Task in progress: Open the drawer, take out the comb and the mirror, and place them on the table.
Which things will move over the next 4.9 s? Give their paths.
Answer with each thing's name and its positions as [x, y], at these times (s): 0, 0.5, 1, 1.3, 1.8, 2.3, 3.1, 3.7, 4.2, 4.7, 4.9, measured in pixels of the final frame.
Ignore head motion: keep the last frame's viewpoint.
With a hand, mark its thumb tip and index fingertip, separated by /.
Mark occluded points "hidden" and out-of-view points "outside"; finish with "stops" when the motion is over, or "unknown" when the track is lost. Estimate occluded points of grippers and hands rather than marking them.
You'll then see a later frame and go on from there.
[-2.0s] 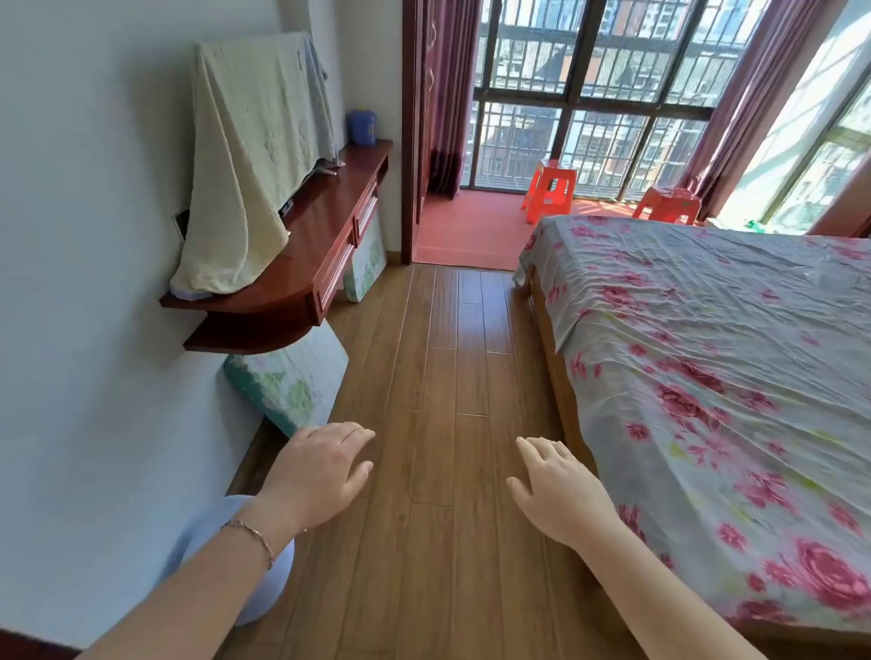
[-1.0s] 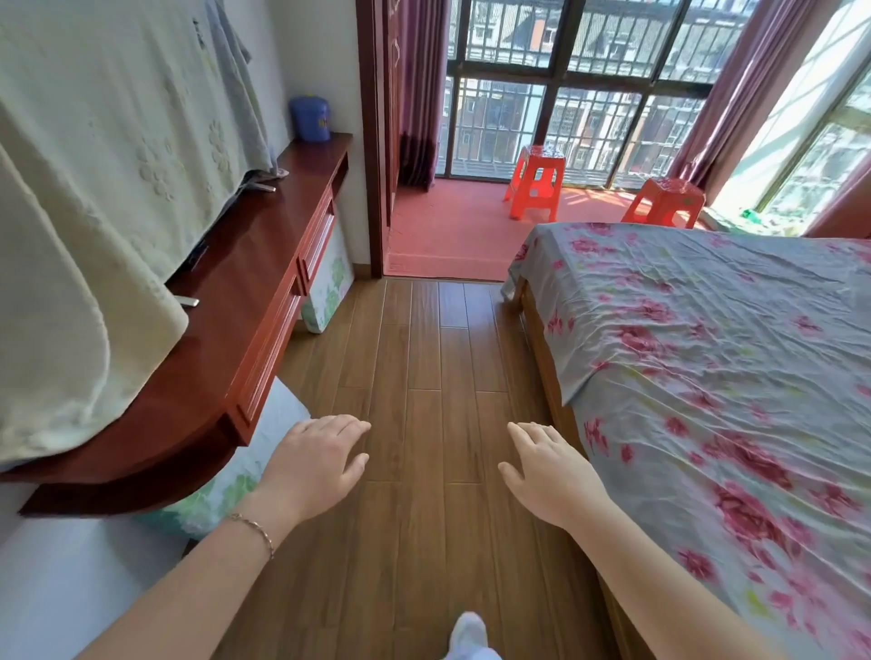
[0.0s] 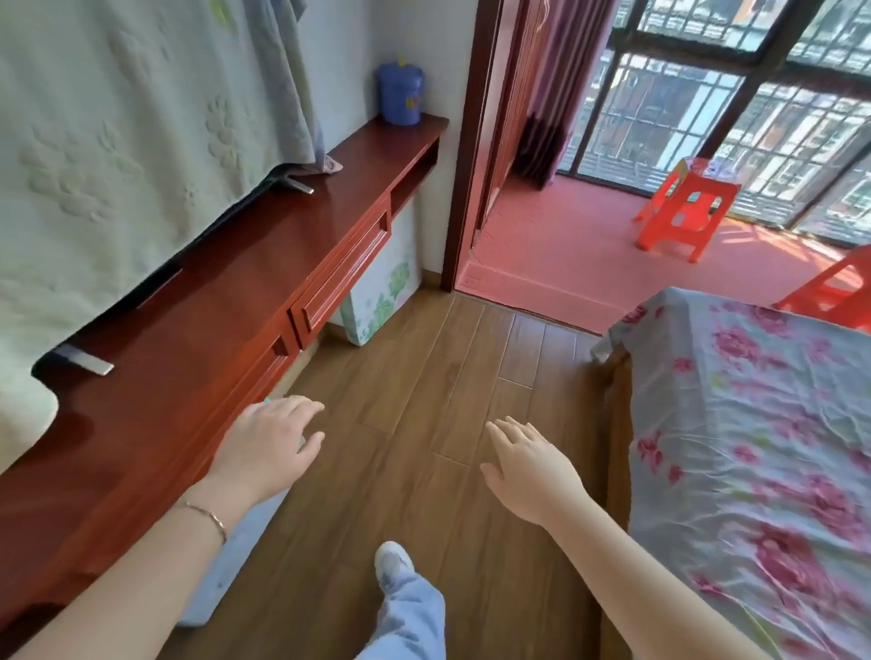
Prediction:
red-fronted wooden drawer: [218, 433] [218, 433] [218, 433] [218, 433] [221, 443] [225, 448] [271, 464] [259, 438] stops
left hand: [321, 431]/[323, 404] [222, 347]/[212, 331] [146, 406]/[123, 399] [173, 461]/[185, 451] [175, 516]/[189, 498] [209, 521]/[212, 498] [284, 548]/[283, 528] [328, 444]/[347, 456] [229, 450]/[219, 468] [241, 472]/[220, 491] [241, 472]/[219, 490]
right hand: [481, 453]/[484, 408] [321, 300]/[302, 273] [243, 333]/[213, 321] [271, 370]/[273, 381] [282, 388]/[269, 383] [303, 397]/[291, 390] [352, 416]/[343, 414] [358, 427]/[354, 438] [258, 404]/[269, 409] [253, 420]/[270, 400] [254, 419]/[269, 406]

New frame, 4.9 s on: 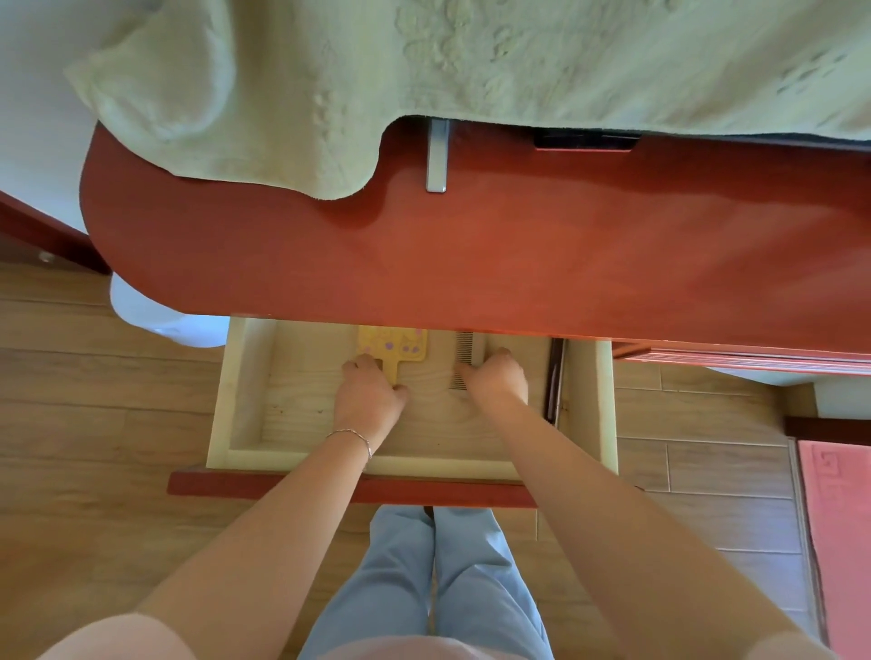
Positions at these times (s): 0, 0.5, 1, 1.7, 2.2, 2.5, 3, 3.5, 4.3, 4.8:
yellow hand mirror: [392, 347] [432, 395] [493, 300] [504, 217] [497, 214] stops
cream comb: [468, 357] [505, 398] [616, 304] [590, 235] [576, 243] [577, 236] stops
dark brown makeup pen: [554, 381] [554, 381] [554, 381] [554, 381] [554, 381] [554, 381] [554, 381] [553, 369] [492, 382] [484, 396]
thin pale makeup pencil: [561, 389] [561, 389] [561, 389] [561, 389] [561, 389] [561, 389] [561, 389] [557, 379] [552, 366] [522, 388]
left hand: [397, 386]/[374, 370] [426, 432]/[427, 434] [479, 382]/[478, 358] [517, 274]/[500, 263] [502, 273]/[472, 250] [503, 274]/[470, 251] [542, 372]/[536, 382] [564, 373]/[541, 366] [498, 381]/[483, 379] [484, 401]/[473, 395]
right hand: [462, 362]/[489, 360] [509, 399]/[507, 402] [623, 313]/[599, 317] [598, 243]/[589, 229] [586, 252]/[595, 212] [607, 247]/[626, 206] [598, 382]/[582, 369] [562, 415]/[564, 386] [560, 395]/[575, 370] [541, 392]/[534, 385]

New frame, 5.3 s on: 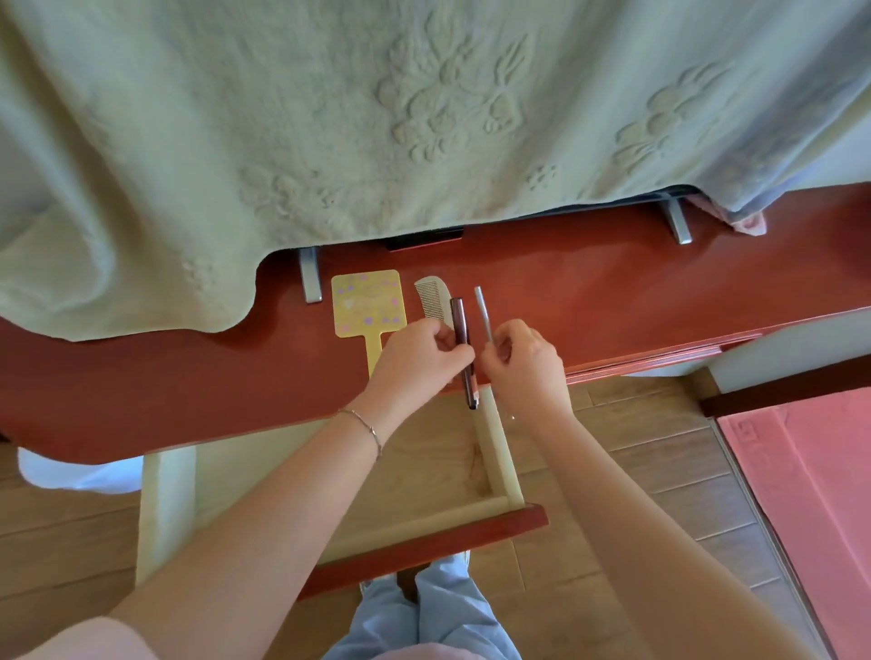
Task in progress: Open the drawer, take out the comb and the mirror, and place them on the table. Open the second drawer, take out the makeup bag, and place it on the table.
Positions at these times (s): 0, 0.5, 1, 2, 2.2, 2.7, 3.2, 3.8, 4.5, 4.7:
red-fronted wooden drawer: [347, 520] [347, 520] [347, 520] [344, 513] [343, 514] [336, 473] [338, 424] [458, 408] stops
dark brown makeup pen: [464, 352] [486, 310] stops
thin pale makeup pencil: [491, 343] [517, 307] stops
left hand: [466, 348]/[462, 352] [485, 303]/[480, 312] [487, 303]/[474, 312] [380, 570]/[367, 460] [369, 589]/[361, 472] [350, 507]/[334, 413] [327, 413]/[337, 377] [443, 410]/[452, 380] [685, 477]/[682, 448] [702, 461]/[694, 432]
right hand: [491, 343]/[495, 345] [518, 296]/[519, 298] [507, 292]/[517, 290] [393, 566]/[387, 463] [401, 574]/[380, 470] [395, 492]/[388, 410] [382, 386]/[365, 355] [535, 445]/[546, 408] [831, 612]/[839, 591] [857, 591]/[865, 563]

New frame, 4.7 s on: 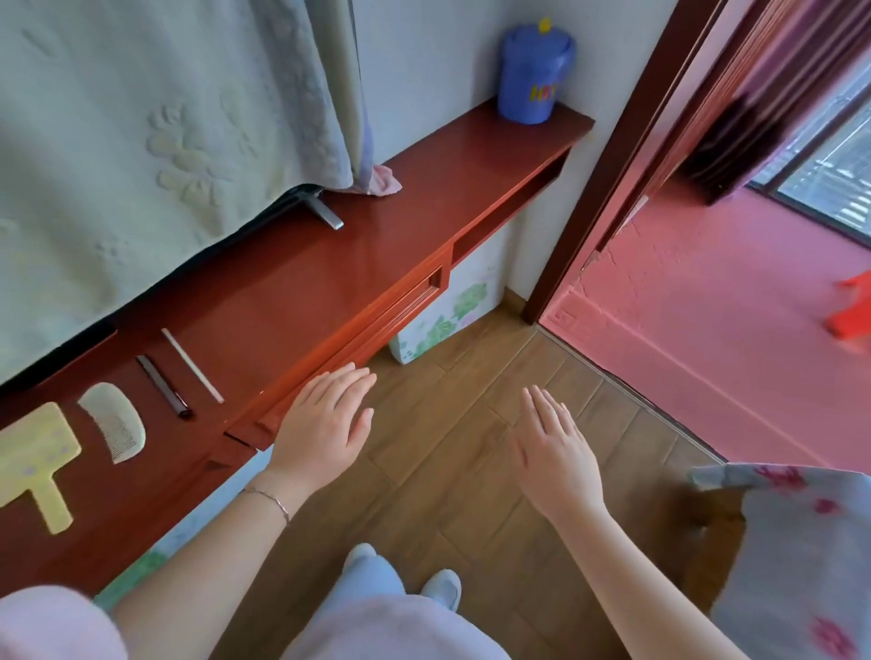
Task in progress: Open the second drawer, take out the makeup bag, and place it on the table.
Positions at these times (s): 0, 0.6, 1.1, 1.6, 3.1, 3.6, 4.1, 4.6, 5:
red-fronted wooden drawer: [365, 340] [365, 340] [365, 340] [365, 340] [401, 377] [409, 382] stops
left hand: [366, 408]/[368, 384] [339, 336]/[333, 324] [300, 330]/[288, 321] [322, 391]/[323, 383] [368, 472]/[372, 456] [420, 446]/[445, 439] [378, 337]/[391, 335] [372, 375]/[378, 368] [360, 377]/[355, 373]
right hand: [515, 427]/[530, 399] [433, 317]/[424, 290] [363, 297]/[354, 283] [390, 328]/[382, 339] [471, 387]/[466, 379] [478, 390]/[480, 404] [433, 305]/[433, 307] [441, 318]/[443, 325] [425, 297]/[426, 298]

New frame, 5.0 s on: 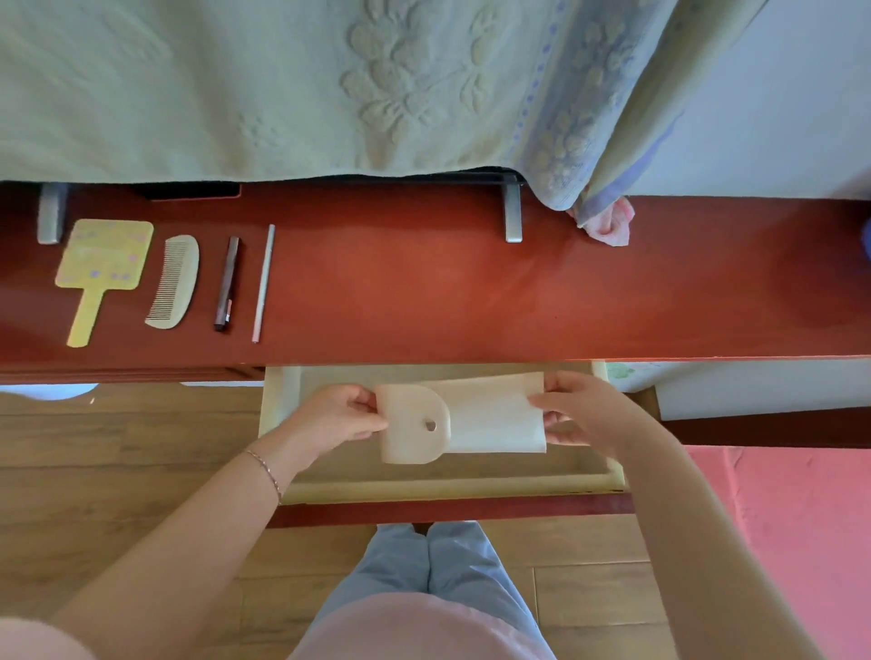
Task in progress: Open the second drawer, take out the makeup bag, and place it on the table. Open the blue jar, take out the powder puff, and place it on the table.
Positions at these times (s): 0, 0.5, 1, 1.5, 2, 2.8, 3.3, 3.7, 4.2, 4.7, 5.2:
red-fronted wooden drawer: [442, 469] [442, 469] [442, 469] [442, 469] [433, 459] [429, 385] [426, 372] [520, 377] hidden hidden hidden
cream makeup bag: [461, 418] [399, 262] [404, 248] [397, 244] stops
left hand: [387, 424]/[389, 412] [316, 258]/[328, 255] [311, 239]/[341, 239] [418, 408]/[418, 354] [399, 534]/[415, 434] [392, 398]/[402, 345] [400, 373]/[408, 343] [497, 368]/[503, 337] [712, 436]/[714, 409] [834, 407]/[825, 376] outside
right hand: [527, 401]/[527, 402] [466, 244]/[466, 239] [469, 225]/[473, 227] [425, 418]/[435, 355] [444, 529]/[436, 422] [455, 403]/[458, 340] [452, 365]/[447, 329] [593, 424]/[600, 379] [798, 606]/[849, 560] outside outside

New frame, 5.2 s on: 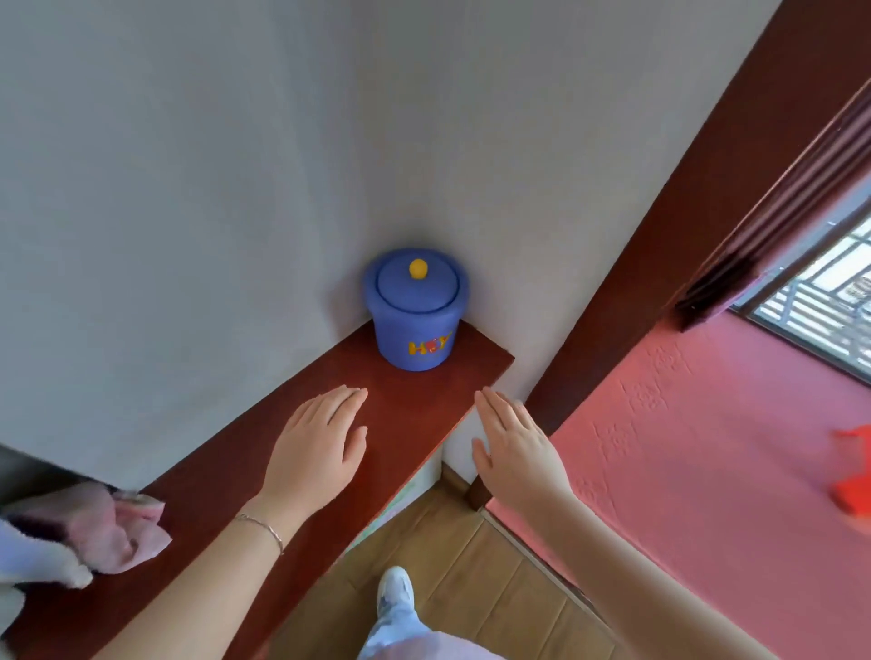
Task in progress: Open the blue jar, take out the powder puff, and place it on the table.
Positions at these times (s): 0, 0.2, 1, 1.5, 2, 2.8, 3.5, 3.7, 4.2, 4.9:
blue lid with yellow knob: [418, 280] [418, 280] [426, 285] [412, 273] [295, 409] [302, 461] stops
round white powder puff: hidden hidden hidden hidden [423, 301] [423, 301] [436, 310] [437, 309] [413, 275] [218, 478]
left hand: [360, 426]/[359, 399] [368, 358]/[367, 335] [423, 269]/[418, 263] [403, 256]/[402, 253] [286, 398]/[290, 393] [315, 391]/[310, 382] [420, 301]/[415, 303] [421, 297]/[414, 302] [401, 253]/[400, 246] [192, 471]/[190, 459]
right hand: [480, 451]/[483, 406] [460, 365]/[467, 331] [433, 303]/[454, 265] [429, 304]/[455, 263] [436, 317]/[457, 265] [433, 319]/[456, 266] [429, 311]/[457, 260] [433, 307]/[457, 262] [428, 310]/[459, 262] [435, 314]/[457, 267]

